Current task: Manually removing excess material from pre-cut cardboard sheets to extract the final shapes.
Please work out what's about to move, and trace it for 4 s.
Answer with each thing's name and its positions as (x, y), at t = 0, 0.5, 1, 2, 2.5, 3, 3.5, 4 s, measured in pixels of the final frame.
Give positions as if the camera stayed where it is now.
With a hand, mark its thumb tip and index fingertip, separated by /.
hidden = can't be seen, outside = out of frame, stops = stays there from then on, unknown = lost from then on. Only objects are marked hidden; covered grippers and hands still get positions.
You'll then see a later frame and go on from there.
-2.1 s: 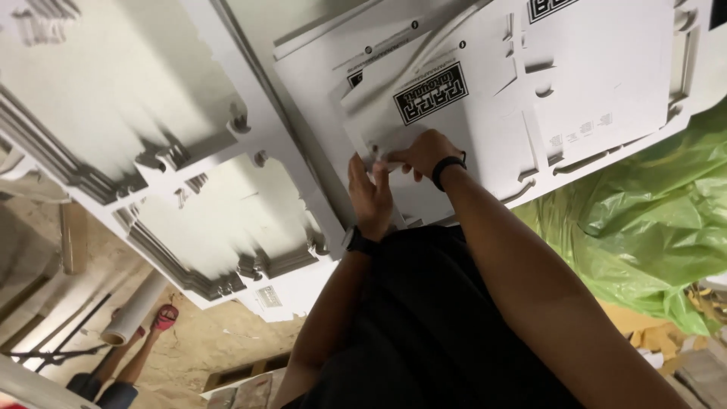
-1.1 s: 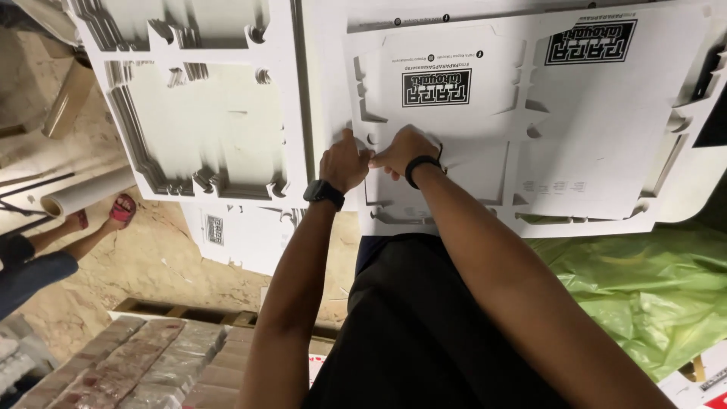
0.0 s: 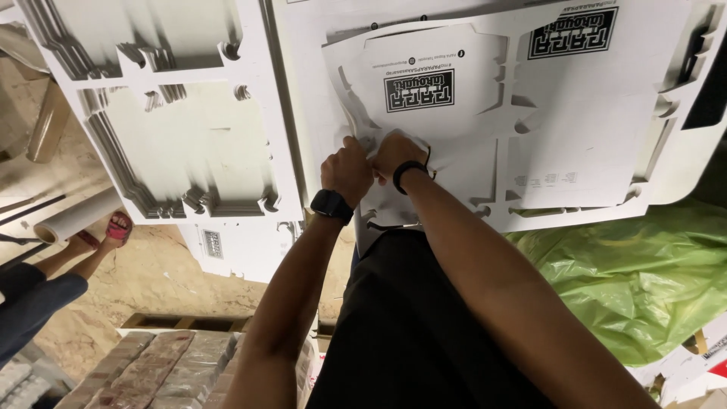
left hand: (372, 165)/(356, 161) (382, 174)/(371, 151) (395, 156)/(359, 114) (501, 110)/(420, 75) (501, 136)/(440, 79) (498, 139)/(440, 77) (498, 133)/(439, 74) (491, 135)/(446, 72)
right hand: (369, 162)/(379, 175) (368, 177)/(375, 171) (521, 115)/(535, 101) (499, 124)/(515, 132) (507, 119)/(511, 108) (502, 124)/(513, 110) (494, 131)/(501, 126) (492, 128)/(502, 139)

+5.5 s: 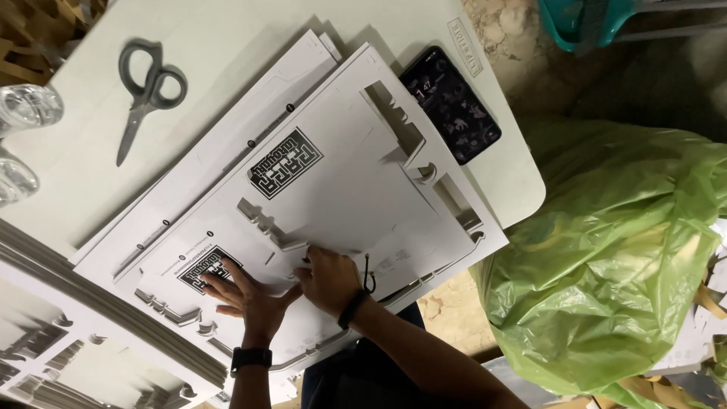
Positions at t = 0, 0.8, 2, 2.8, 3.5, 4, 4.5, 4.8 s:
bunch of white die-cut cardboard frames: (298, 244) (294, 248) (288, 257) (292, 270) (285, 281) (209, 387) (209, 396) (249, 338)
left hand: (305, 290)/(220, 261) (302, 286)/(219, 261) (274, 287)/(204, 277) (269, 290)/(221, 277) (213, 333)/(187, 315) outside/(135, 397) outside/(136, 402) (177, 390)/(158, 368)
right hand: (298, 271)/(309, 266) (299, 274)/(311, 266) (286, 265)/(305, 268) (296, 285)/(304, 269) (322, 325)/(315, 308) (308, 328)/(260, 305) (305, 329)/(259, 305) (290, 341)/(254, 318)

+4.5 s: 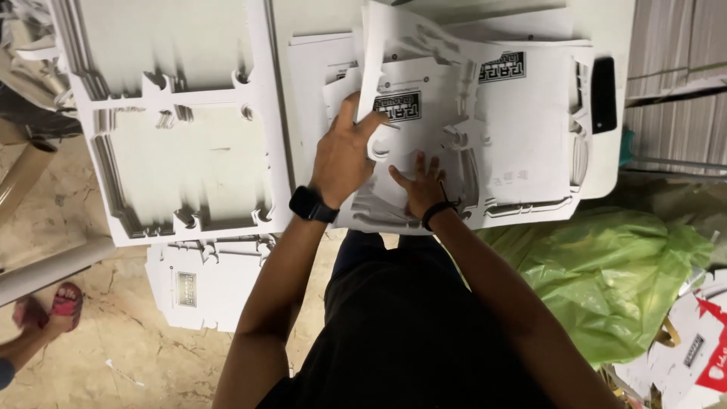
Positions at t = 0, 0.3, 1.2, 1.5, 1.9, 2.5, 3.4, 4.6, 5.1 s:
bunch of white die-cut cardboard frames: (466, 131) (467, 134) (471, 132) (476, 133) (483, 144) (477, 133) (482, 132) (584, 77) outside
printed box blank with brown back: (403, 142) (403, 142) (403, 142) (403, 142) (403, 142) (403, 142) (403, 142) (433, 94) (445, 91)
left hand: (361, 156)/(378, 120) (345, 164)/(354, 133) (350, 159)/(345, 127) (346, 163)/(341, 135) (345, 165)/(343, 133) (352, 161)/(348, 132) (351, 165)/(353, 135) (393, 223)/(398, 165) (384, 306)/(381, 278)
right hand: (408, 210)/(392, 167) (407, 204)/(395, 167) (592, 148)/(591, 121) (610, 153)/(606, 123) (635, 161)/(623, 134) (606, 138)/(607, 104) (593, 141)/(598, 113) outside unknown

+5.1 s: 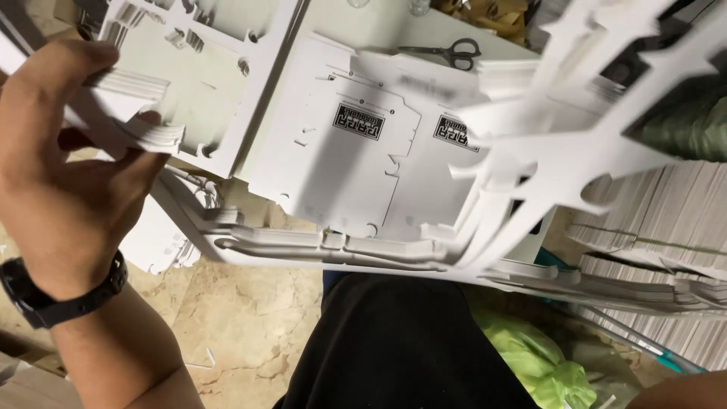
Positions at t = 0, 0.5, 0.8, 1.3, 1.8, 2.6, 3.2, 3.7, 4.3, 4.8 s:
bunch of white die-cut cardboard frames: (534, 148) (475, 100) (403, 167) (400, 169) (399, 172) (400, 173) (399, 169) (397, 164) (400, 156) (417, 155)
printed box blank with brown back: (387, 119) (403, 127) stops
left hand: (145, 139)/(110, 58) (177, 114)/(196, 62) (288, 167)/(293, 146) (291, 185)/(287, 155) (287, 187)/(287, 159) (283, 184)/(281, 159) (278, 184)/(281, 160) (280, 197)/(285, 157) (253, 171)/(275, 142) (265, 181)/(283, 141)

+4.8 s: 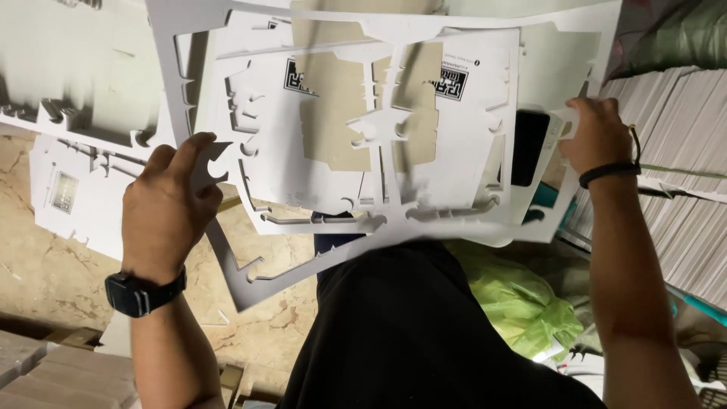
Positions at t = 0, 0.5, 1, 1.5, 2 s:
left hand: (196, 188)/(205, 137) (241, 176)/(234, 141) (249, 162)/(241, 136) (232, 188)/(231, 159) (245, 165)/(245, 146)
right hand: (565, 142)/(570, 100) (512, 135)/(512, 97) (498, 142)/(500, 107) stops

